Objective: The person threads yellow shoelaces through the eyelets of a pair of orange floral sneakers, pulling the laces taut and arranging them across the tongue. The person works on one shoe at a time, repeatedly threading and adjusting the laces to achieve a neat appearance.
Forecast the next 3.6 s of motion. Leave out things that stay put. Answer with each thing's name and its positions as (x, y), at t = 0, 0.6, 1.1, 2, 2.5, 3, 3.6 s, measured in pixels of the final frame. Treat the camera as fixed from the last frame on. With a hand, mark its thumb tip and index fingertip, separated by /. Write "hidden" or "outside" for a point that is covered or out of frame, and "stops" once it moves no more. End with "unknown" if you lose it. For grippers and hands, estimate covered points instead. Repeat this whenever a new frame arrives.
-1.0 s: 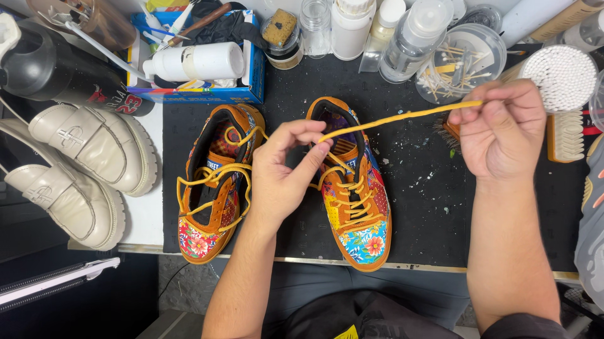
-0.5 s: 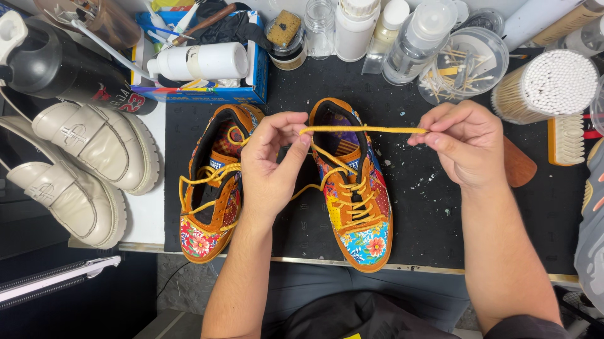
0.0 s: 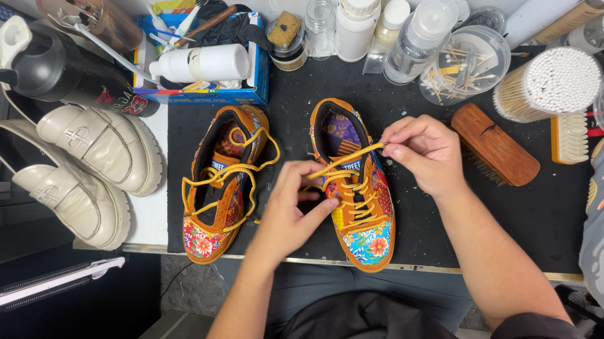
orange floral sneaker with blue toe: (354, 188) (354, 188) (362, 188) (359, 188) (356, 191) (355, 184) (355, 176)
yellow shoelace: (340, 164) (334, 167) (355, 162) (360, 153) (352, 154) (348, 157) (346, 163)
left hand: (331, 199)/(321, 173) (293, 187)/(291, 174) (355, 155)/(348, 139) (349, 178)/(348, 152) (356, 193)/(345, 159) (361, 188)/(334, 169) (372, 175)/(380, 172)
right hand: (392, 150)/(397, 142) (410, 128)/(420, 125) (370, 174)/(363, 152) (363, 172)/(366, 159) (357, 156)/(364, 149) (366, 247)/(389, 161) (379, 221)/(385, 145)

